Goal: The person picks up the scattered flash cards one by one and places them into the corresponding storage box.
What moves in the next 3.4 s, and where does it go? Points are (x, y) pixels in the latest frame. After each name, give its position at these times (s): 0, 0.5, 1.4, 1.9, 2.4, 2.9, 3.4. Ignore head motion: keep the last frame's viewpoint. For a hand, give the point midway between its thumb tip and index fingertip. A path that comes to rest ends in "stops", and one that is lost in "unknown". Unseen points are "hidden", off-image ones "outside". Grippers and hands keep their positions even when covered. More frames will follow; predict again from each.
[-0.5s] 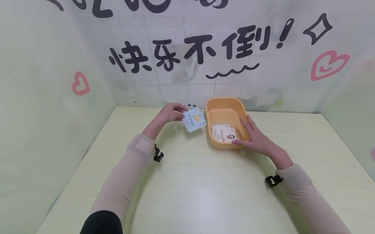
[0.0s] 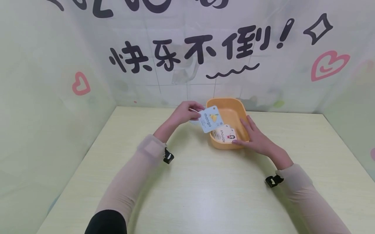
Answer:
blue mango flash card: (210, 119) (213, 132) (215, 134) (225, 138) stops
blue flash card with red picture: (195, 122) (195, 122) (195, 122) (195, 122) (195, 122) (189, 125) (182, 116)
left hand: (197, 113) (201, 115) (206, 130) (209, 119) (189, 119) (185, 123) (179, 106)

